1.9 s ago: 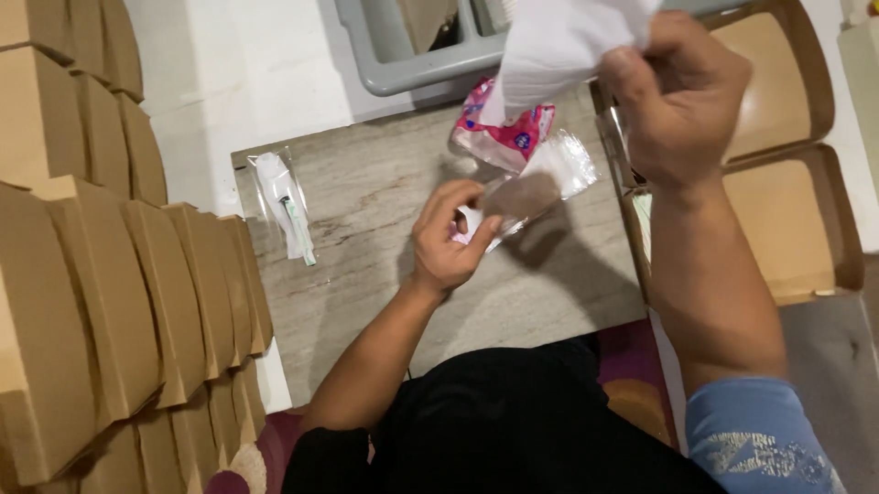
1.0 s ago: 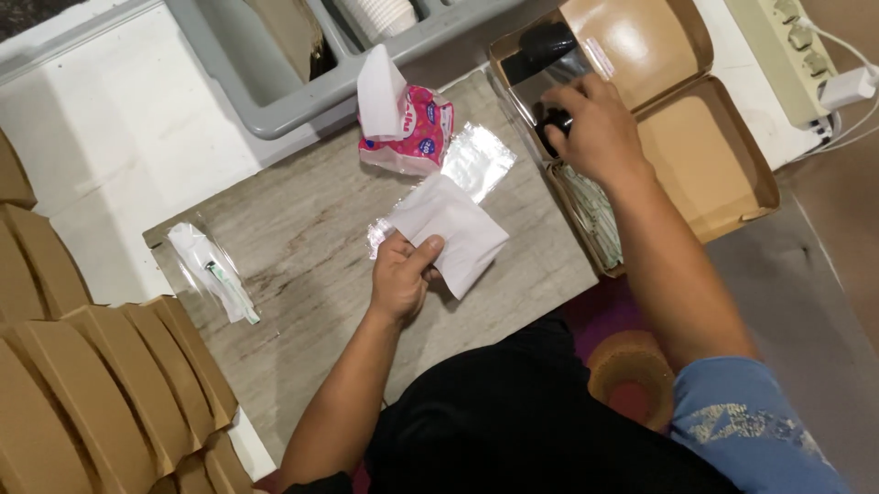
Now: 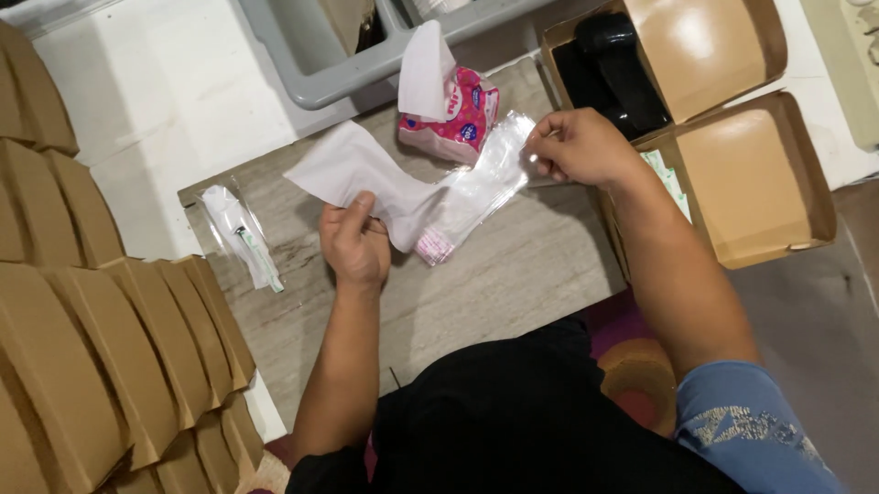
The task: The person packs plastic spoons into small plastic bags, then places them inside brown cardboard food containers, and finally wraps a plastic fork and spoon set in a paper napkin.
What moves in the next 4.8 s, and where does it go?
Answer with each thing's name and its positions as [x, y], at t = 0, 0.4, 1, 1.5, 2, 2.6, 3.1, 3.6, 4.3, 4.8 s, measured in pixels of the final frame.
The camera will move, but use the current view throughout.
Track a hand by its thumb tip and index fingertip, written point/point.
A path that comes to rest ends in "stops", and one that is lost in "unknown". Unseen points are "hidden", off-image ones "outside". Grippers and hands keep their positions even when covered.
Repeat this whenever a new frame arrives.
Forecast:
white paper napkin: [364, 176] [388, 187] [406, 116] [443, 125] [393, 158] [477, 201] [468, 196] [464, 197] [463, 209] [470, 206]
pink tissue pack: [448, 117] [448, 117] [465, 122] [501, 140] [483, 132] stops
black plastic fork: hidden hidden hidden hidden hidden hidden hidden [629, 103] [574, 142] [588, 154]
small clear plastic bag: [511, 172] [499, 204] [468, 226] [462, 220] [386, 260] [296, 306] stops
left hand: [368, 193]/[360, 177] [381, 192]/[370, 171] [424, 130]/[417, 116] [460, 134]/[450, 116] [405, 168]/[392, 138] [475, 222]/[475, 213] [471, 214]/[466, 203] [463, 213]/[461, 195] [456, 219]/[456, 201] [464, 222]/[465, 199]
right hand: [532, 143]/[532, 145] [526, 148]/[525, 153] [510, 193]/[513, 189] [501, 191]/[496, 185] [640, 169]/[653, 139] [620, 88]/[621, 87] [621, 95]/[626, 91] [641, 102]/[654, 90] [587, 171]/[590, 154] [605, 181]/[606, 166]

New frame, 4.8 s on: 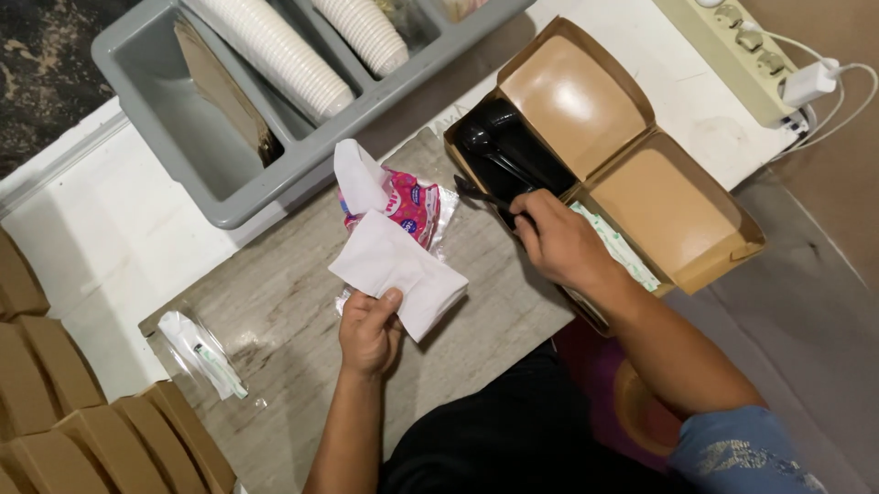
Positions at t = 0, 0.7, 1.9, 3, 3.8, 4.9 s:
white paper napkin: [398, 272] [398, 263] [391, 294] [398, 286] [406, 301] [404, 295]
black plastic fork: [492, 200] [434, 274] [414, 314] [418, 313] [436, 338] [434, 334]
left hand: [396, 289]/[394, 266] [391, 275]/[397, 270] [397, 299]/[385, 279] [384, 284]/[382, 269] [404, 355]/[425, 317] [390, 299]/[377, 272]
right hand: [515, 220]/[512, 207] [473, 304]/[466, 300] [408, 329]/[402, 296] [418, 317]/[415, 275] [433, 314]/[429, 240] [427, 311]/[435, 266]

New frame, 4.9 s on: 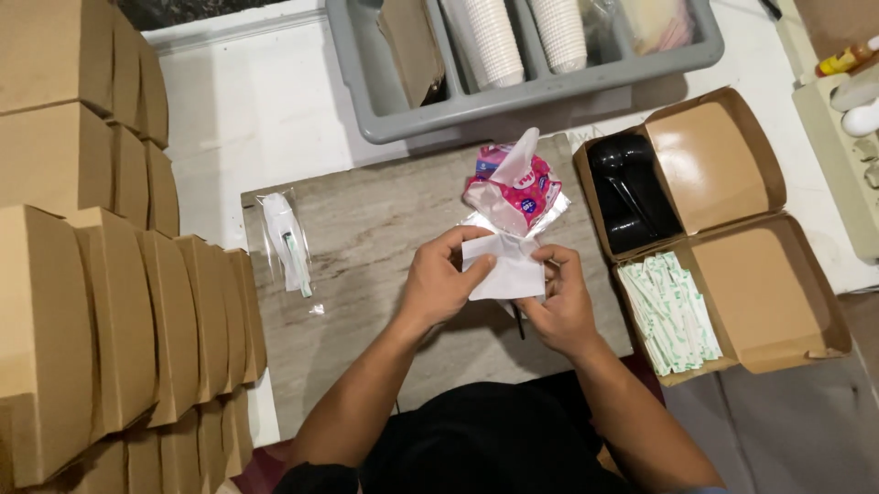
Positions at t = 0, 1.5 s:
black plastic fork: [516, 313] [493, 312]
right hand: [514, 291]/[539, 254] [532, 254]/[541, 229]

